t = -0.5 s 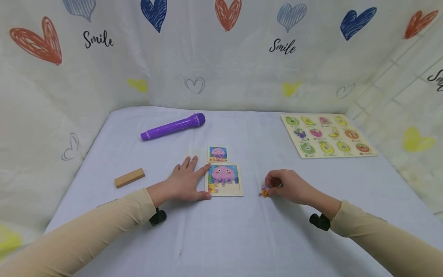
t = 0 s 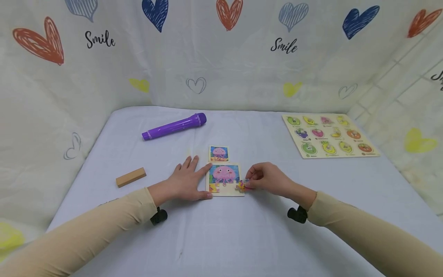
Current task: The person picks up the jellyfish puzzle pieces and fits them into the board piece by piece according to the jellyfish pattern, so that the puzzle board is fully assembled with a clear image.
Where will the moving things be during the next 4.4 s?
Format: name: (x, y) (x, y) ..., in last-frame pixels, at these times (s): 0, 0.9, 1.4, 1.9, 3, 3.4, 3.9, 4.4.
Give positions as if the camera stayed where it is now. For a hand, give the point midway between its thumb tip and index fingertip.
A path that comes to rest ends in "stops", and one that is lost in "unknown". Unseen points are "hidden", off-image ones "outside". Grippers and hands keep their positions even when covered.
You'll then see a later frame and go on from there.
orange and pink jigsaw piece: (241, 187) (224, 188) stops
right hand: (253, 184) (232, 186) (233, 186) (234, 185) (236, 186) (262, 177) (290, 183) (288, 192)

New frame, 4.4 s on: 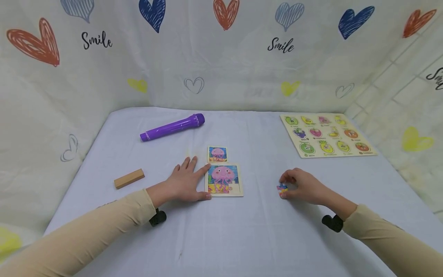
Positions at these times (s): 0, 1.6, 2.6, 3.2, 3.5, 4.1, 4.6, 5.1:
blue and yellow jigsaw piece: (283, 189) (234, 188) stops
right hand: (286, 191) (241, 186) (241, 182) (240, 181) (240, 181) (242, 181) (240, 186) unknown

